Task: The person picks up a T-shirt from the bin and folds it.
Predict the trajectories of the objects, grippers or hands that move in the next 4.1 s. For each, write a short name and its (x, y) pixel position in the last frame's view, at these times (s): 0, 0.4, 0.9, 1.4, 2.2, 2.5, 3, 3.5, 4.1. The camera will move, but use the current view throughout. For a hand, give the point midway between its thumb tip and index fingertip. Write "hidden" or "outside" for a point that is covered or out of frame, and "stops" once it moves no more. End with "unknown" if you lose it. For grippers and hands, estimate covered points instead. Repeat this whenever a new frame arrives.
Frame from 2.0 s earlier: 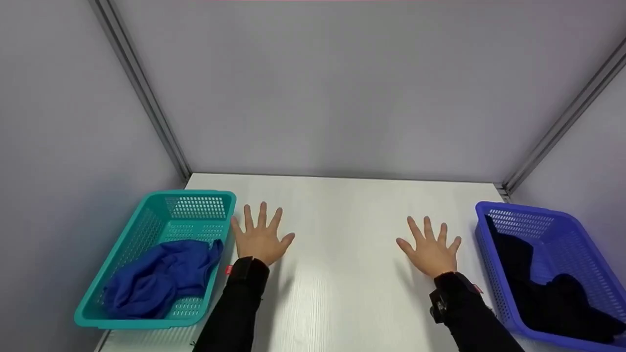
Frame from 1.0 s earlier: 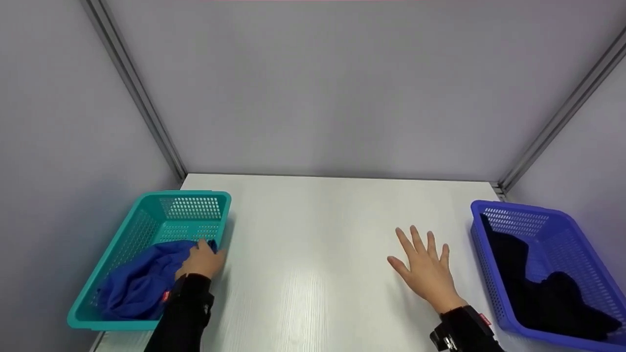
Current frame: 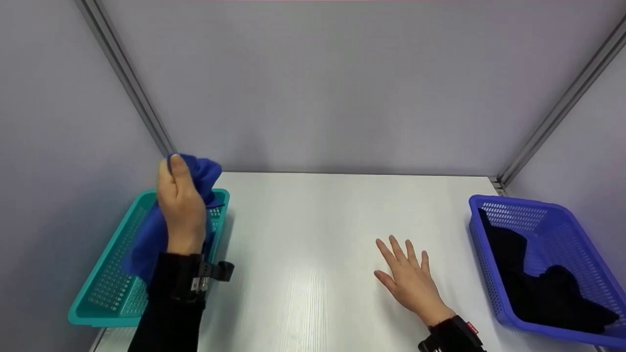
blue T-shirt: (155, 235) (268, 182) (338, 262) (345, 273) (361, 276) (363, 292) (360, 282) (366, 275) hidden
left hand: (181, 166) (261, 152) (346, 187) (303, 203) (324, 237) (357, 258) (318, 236) (313, 264) unknown
right hand: (375, 257) (359, 251) (345, 248) (376, 255) (385, 242) (369, 244) (391, 265) (396, 243) unknown

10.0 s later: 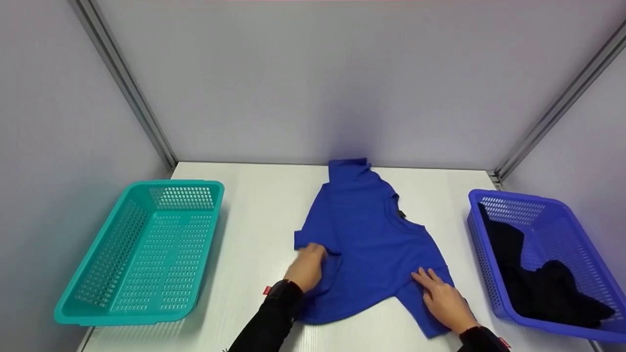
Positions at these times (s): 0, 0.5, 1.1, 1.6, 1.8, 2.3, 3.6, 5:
blue T-shirt: (364, 249) (363, 249) (352, 248) (335, 251) (333, 251) (332, 249) (326, 234) (330, 226)
left hand: (318, 262) (300, 249) (271, 211) unknown
right hand: (418, 283) (418, 281) (418, 282) (417, 283) (418, 283) (413, 285) (415, 302) (438, 268)

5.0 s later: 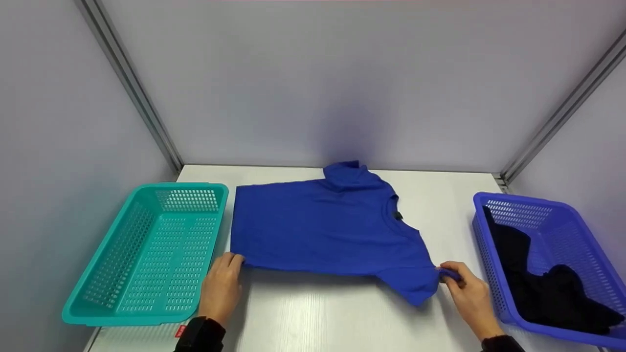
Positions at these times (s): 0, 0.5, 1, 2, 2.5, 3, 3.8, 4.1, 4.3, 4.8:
blue T-shirt: (333, 229) (333, 235) (334, 235) (343, 244) (345, 244) (344, 244) (340, 240) stops
left hand: (237, 270) (238, 273) (239, 267) (240, 255) (238, 258) (239, 257) (241, 248) (258, 257) (270, 265) (267, 273)
right hand: (441, 272) (439, 281) (442, 278) (447, 243) (431, 227) (423, 220) (417, 211) (408, 243) (409, 263) (416, 274)

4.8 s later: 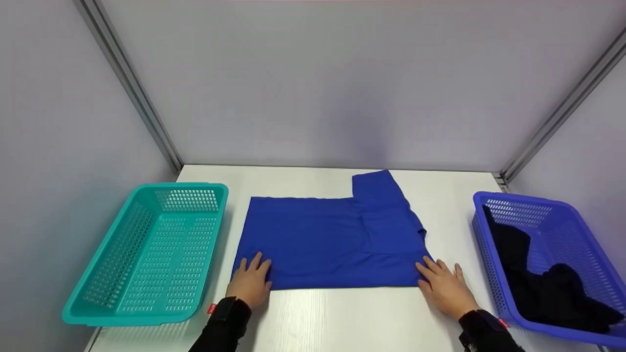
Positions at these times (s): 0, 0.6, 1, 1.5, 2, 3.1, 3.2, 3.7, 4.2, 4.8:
blue T-shirt: (338, 242) (340, 257) (343, 258) (350, 281) (351, 290) (350, 300) stops
left hand: (267, 272) (262, 270) (273, 267) (282, 281) (279, 284) (277, 287) (278, 287) (276, 277) (268, 278) (260, 263)
right hand: (416, 273) (420, 274) (400, 268) (406, 264) (409, 267) (408, 272) (404, 268) (410, 253) (412, 254) (407, 249)

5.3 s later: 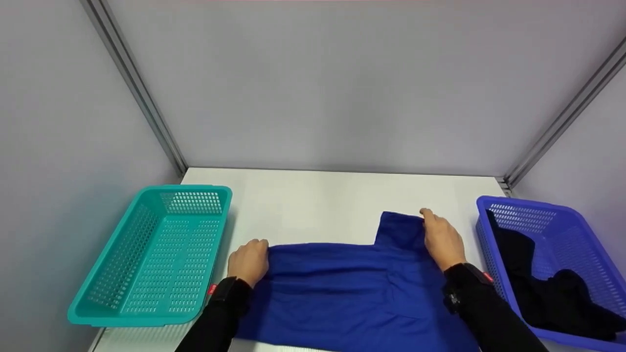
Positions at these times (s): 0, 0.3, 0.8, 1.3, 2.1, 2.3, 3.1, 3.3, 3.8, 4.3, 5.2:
blue T-shirt: (354, 295) (354, 290) (353, 278) (353, 284) (350, 295) (350, 296) (345, 296) (346, 296) (346, 291) (342, 279) (347, 260)
left hand: (261, 255) (257, 245) (253, 230) (249, 251) (247, 268) (248, 274) (270, 281) (270, 281) (276, 290) (295, 302) (336, 308)
right hand: (424, 221) (430, 209) (437, 202) (438, 246) (445, 307) (443, 318) (402, 306) (400, 307) (385, 295) (358, 279) (360, 265)

